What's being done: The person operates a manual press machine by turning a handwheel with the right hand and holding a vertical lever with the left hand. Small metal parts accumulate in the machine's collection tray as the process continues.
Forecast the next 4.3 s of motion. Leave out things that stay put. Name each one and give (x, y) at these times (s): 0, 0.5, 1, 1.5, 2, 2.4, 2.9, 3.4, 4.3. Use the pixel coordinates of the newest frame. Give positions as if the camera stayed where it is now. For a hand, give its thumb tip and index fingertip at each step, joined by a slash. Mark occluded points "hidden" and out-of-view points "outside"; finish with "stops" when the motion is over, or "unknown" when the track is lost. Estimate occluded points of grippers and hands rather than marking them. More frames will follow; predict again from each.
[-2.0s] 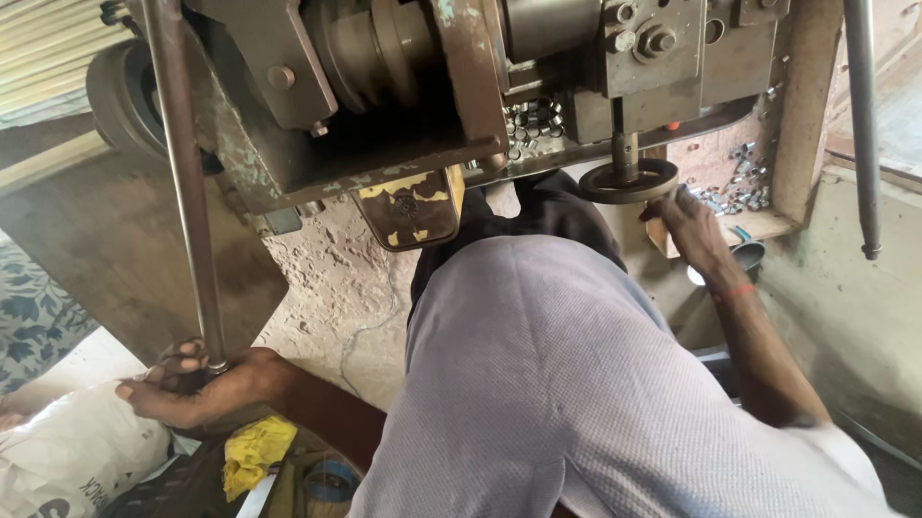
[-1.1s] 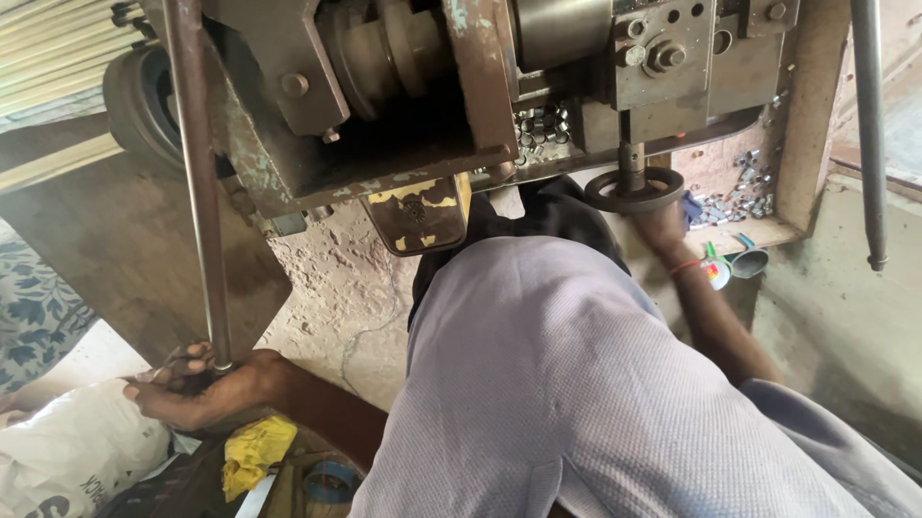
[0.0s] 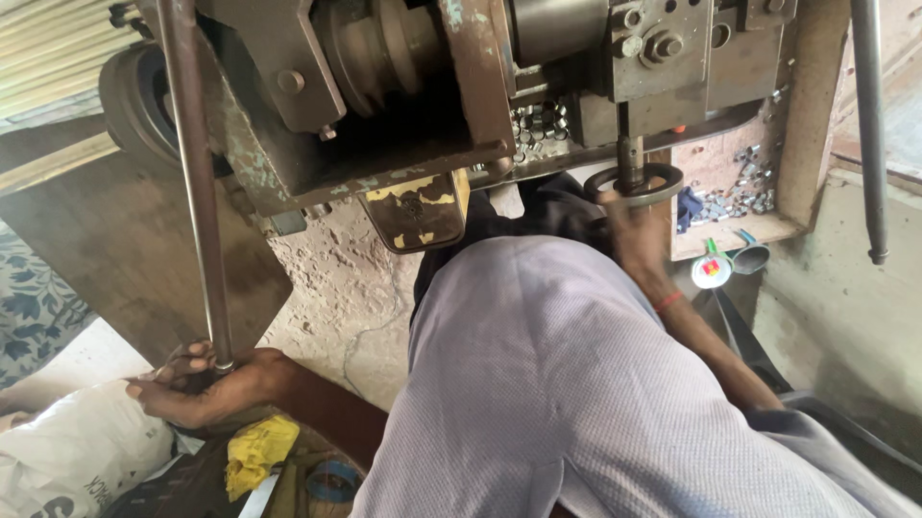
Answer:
left hand: (167, 368)/(127, 375) (148, 400)/(122, 383) (161, 372)/(164, 361) (140, 404)/(140, 366) (140, 408)/(155, 369) (132, 403)/(153, 370) (210, 365)/(162, 395) (158, 378)/(124, 382) (145, 406)/(153, 366)
right hand: (620, 197)/(612, 199) (599, 225)/(585, 222) (606, 217)/(615, 188) (673, 176)/(638, 190) (712, 156)/(657, 190) (587, 201)/(590, 189) (611, 190)/(603, 188) (652, 199)/(637, 191) (714, 157)/(660, 191)

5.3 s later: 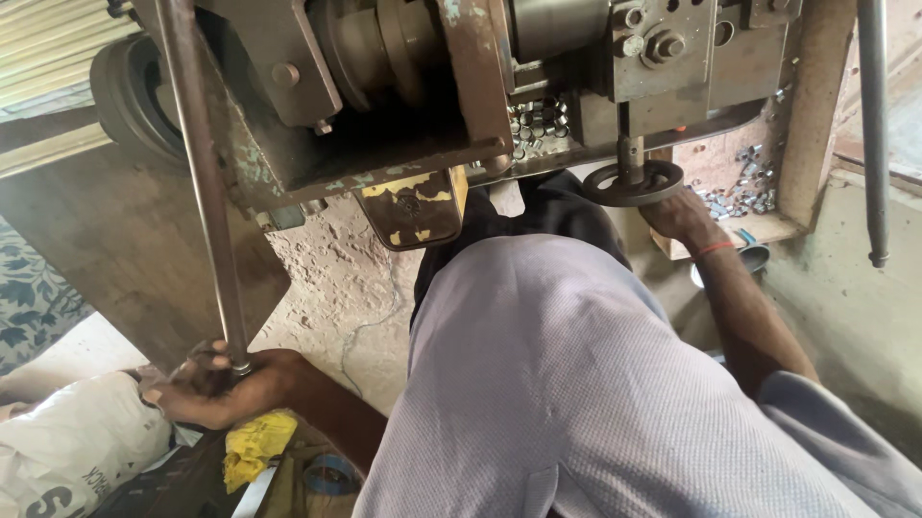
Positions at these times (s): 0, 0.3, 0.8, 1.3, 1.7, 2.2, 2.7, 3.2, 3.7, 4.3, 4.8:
left hand: (197, 363)/(141, 395) (174, 363)/(141, 377) (142, 403)/(152, 365) (129, 403)/(173, 370) (131, 393)/(160, 370) (160, 376)/(134, 370) (127, 393)/(162, 371) (129, 398)/(144, 363) (146, 393)/(167, 363) (129, 392)/(160, 370) (128, 392)/(146, 359)
right hand: (635, 194)/(622, 187) (620, 216)/(621, 185) (669, 183)/(640, 192) (719, 161)/(675, 204) (608, 198)/(602, 208) (591, 207)/(589, 196) (629, 211)/(624, 208) (680, 177)/(641, 190) (715, 162)/(662, 199) (666, 211)/(650, 216) (610, 187)/(610, 181)

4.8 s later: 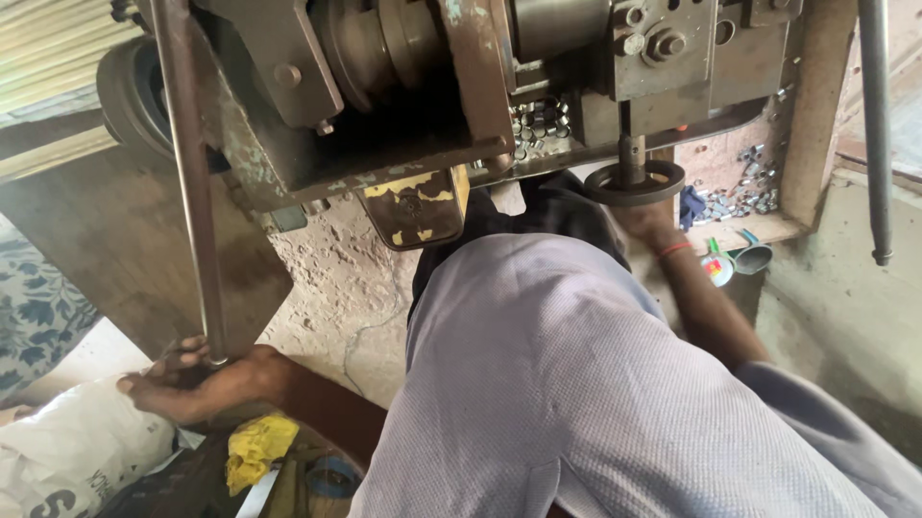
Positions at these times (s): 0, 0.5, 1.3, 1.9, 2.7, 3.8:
left hand: (126, 395)/(144, 362) (126, 397)/(170, 370) (130, 401)/(166, 375) (126, 399)/(157, 370) (128, 399)/(157, 369) (143, 391)/(168, 362)
right hand: (608, 188)/(607, 182) (597, 213)/(597, 213) (713, 157)/(664, 198) (654, 214)/(638, 227) (647, 194)/(637, 178) (593, 199)/(594, 197)

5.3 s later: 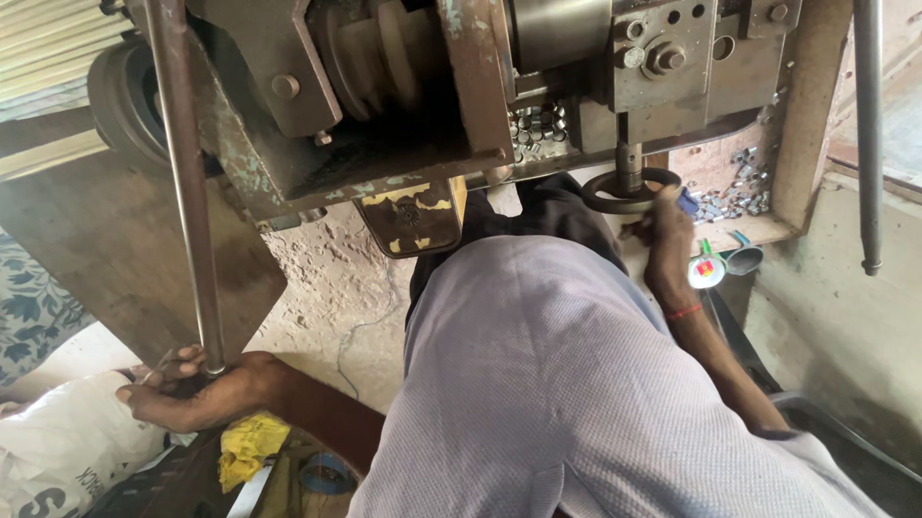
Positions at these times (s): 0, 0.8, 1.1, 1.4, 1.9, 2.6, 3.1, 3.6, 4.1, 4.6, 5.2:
left hand: (127, 406)/(145, 373) (126, 401)/(160, 371) (128, 403)/(170, 376) (120, 404)/(145, 378) (126, 400)/(145, 374) (130, 402)/(161, 371) (125, 396)/(144, 370) (129, 404)/(162, 369) stops
right hand: (670, 189)/(636, 197) (697, 180)/(659, 207) (620, 191)/(614, 195) (599, 234)/(589, 233) (605, 215)/(602, 198) (704, 170)/(653, 185) (704, 170)/(655, 193) (654, 227)/(644, 223) (607, 206)/(602, 196) (593, 219)/(596, 211) (709, 169)/(665, 211)

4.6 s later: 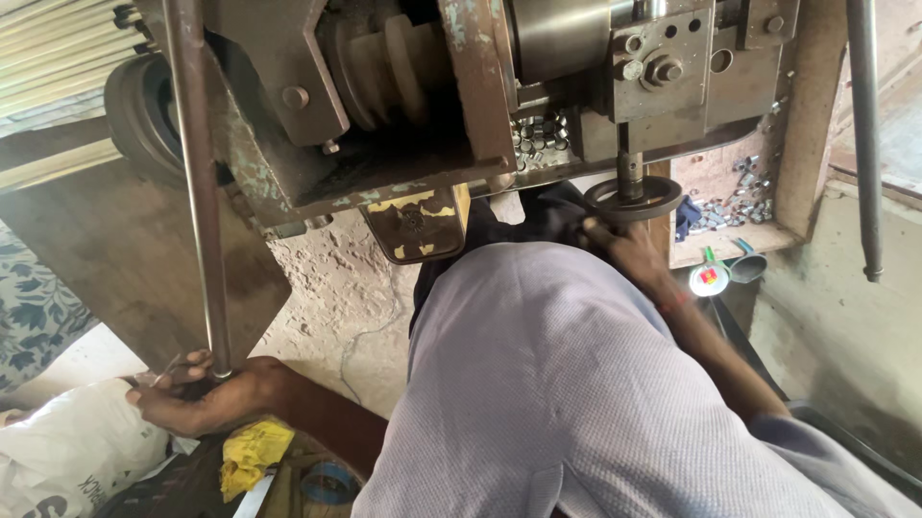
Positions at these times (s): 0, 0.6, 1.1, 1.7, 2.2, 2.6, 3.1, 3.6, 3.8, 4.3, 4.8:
left hand: (142, 410)/(169, 378) (142, 413)/(165, 378) (128, 408)/(163, 385) (183, 393)/(148, 396) (143, 398)/(159, 371) (148, 407)/(174, 375) (143, 404)/(166, 376) (127, 402)/(167, 387) (182, 367)/(131, 401) (133, 405)/(167, 383) (132, 408)/(175, 386)
right hand: (594, 226)/(597, 218) (709, 177)/(665, 218) (604, 203)/(604, 200) (633, 206)/(619, 197) (613, 199)/(615, 194) (703, 180)/(650, 192) (691, 189)/(657, 194) (641, 225)/(632, 233) (616, 213)/(609, 206) (635, 223)/(620, 218) (694, 188)/(648, 191)

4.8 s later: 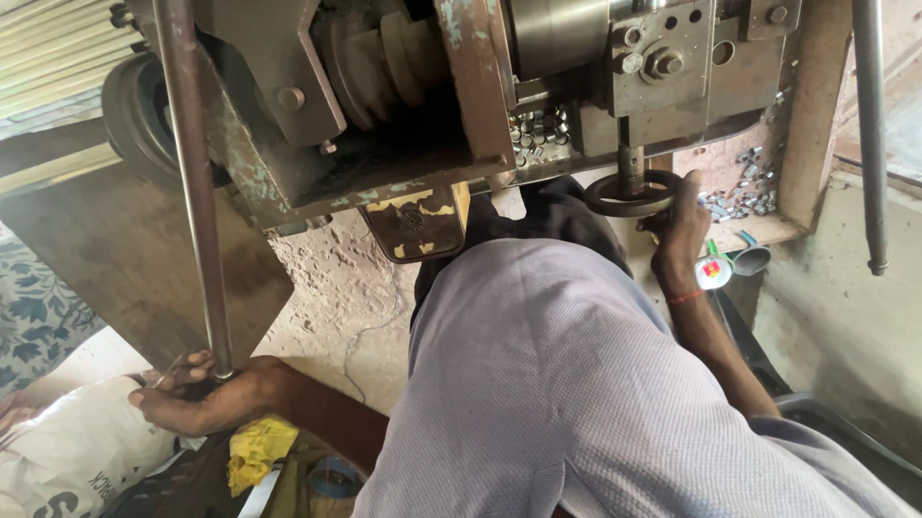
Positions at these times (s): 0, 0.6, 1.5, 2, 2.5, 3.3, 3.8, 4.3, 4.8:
left hand: (135, 407)/(178, 384) (137, 407)/(173, 373) (165, 413)/(154, 386) (151, 409)/(156, 374) (147, 407)/(169, 372) (139, 406)/(175, 384) (169, 413)/(187, 381) (131, 410)/(168, 384) (136, 405)/(171, 382)
right hand: (698, 182)/(651, 186) (677, 187)/(649, 212) (619, 201)/(617, 190) (601, 212)/(601, 209) (717, 173)/(664, 204) (638, 191)/(634, 189) (636, 195)/(626, 186) (627, 192)/(623, 183) (711, 170)/(656, 189)

